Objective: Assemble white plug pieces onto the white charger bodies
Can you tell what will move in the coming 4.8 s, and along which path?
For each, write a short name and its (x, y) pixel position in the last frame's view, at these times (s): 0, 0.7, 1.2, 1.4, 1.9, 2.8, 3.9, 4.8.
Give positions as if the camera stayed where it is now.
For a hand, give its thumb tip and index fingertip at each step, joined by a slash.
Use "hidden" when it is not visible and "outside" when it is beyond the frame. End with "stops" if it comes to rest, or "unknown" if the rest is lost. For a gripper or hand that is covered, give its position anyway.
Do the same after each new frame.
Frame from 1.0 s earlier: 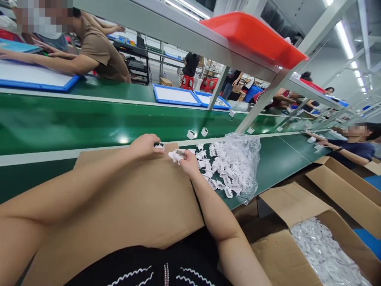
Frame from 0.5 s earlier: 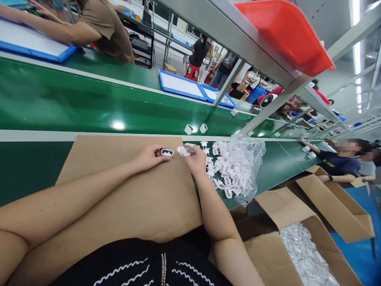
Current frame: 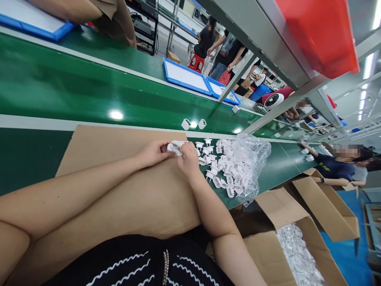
white charger body: (166, 149) (175, 150) (148, 113) (126, 110) outside stops
white plug piece: (174, 148) (177, 145) (148, 107) (124, 103) outside stops
white charger body: (186, 124) (186, 124) (186, 124) (186, 124) (181, 134) (173, 149) stops
white plug piece: hidden hidden hidden (202, 147) (195, 144) (185, 146) (188, 144) (177, 148)
left hand: (176, 154)/(174, 150) (175, 153)/(170, 153) (157, 112)/(142, 105) (167, 119)/(172, 101) unknown
right hand: (181, 151)/(172, 145) (178, 150)/(174, 139) (197, 151)/(193, 149) (200, 149)/(196, 145) (192, 144)/(196, 135) (189, 149)/(184, 143) (193, 147)/(188, 140) (180, 150)/(177, 141)

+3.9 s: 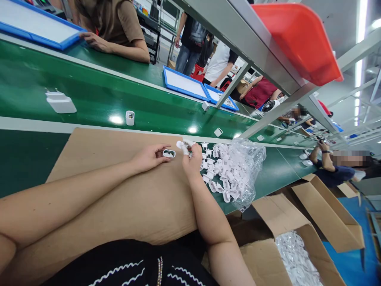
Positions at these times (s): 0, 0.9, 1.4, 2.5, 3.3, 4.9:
white charger body: (169, 153) (169, 155) (150, 118) outside stops
white plug piece: (183, 147) (178, 156) (150, 111) outside stops
white charger body: (130, 118) (130, 118) (130, 118) (162, 155) (168, 155) hidden
white plug piece: hidden hidden (195, 156) (180, 154) (170, 150) hidden
left hand: (170, 159)/(171, 147) (171, 156)/(169, 155) (154, 124)/(145, 109) (170, 160)/(168, 153) (168, 157)/(164, 158) unknown
right hand: (188, 151)/(184, 144) (176, 153)/(173, 144) (200, 158)/(193, 154) (178, 153)/(180, 146) (175, 157)/(167, 152) (188, 149)/(188, 145)

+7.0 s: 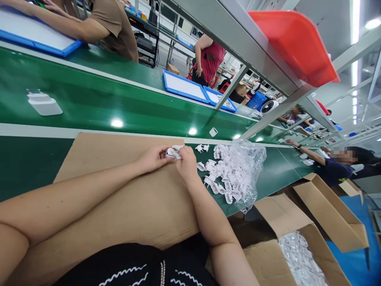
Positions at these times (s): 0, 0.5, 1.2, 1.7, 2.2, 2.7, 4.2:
white charger body: (170, 153) (172, 154) (144, 137) (87, 118) stops
white plug piece: (176, 152) (175, 151) (143, 132) (88, 110) stops
white plug piece: hidden hidden (198, 148) (195, 151) (176, 156) (182, 158) (181, 155)
left hand: (174, 159)/(174, 152) (172, 158)/(169, 158) (160, 137)/(156, 133) (148, 130)/(137, 112) (176, 163)/(175, 152) (173, 162)/(177, 155) (174, 161)/(180, 152)
right hand: (181, 158)/(172, 151) (179, 158)/(171, 152) (195, 153)/(195, 148) (198, 154)/(195, 148) (178, 163)/(178, 151) (181, 162)/(185, 148) (181, 154)/(180, 148)

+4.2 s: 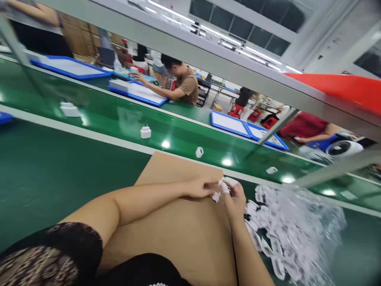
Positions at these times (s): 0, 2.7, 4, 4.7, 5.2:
white plug piece: (224, 187) (124, 123) stops
right hand: (224, 186)/(223, 180) (219, 186)/(222, 177) (216, 186)/(219, 179) (217, 182)/(219, 178) (216, 183)/(219, 177)

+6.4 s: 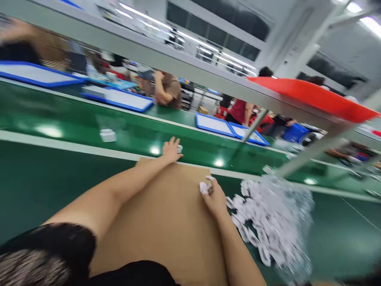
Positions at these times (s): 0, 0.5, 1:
white charger body: (179, 149) (175, 182) (198, 184)
white plug piece: (204, 188) (202, 192) (211, 182)
left hand: (185, 156)/(182, 144) (192, 180)/(194, 172) (201, 191)/(201, 185)

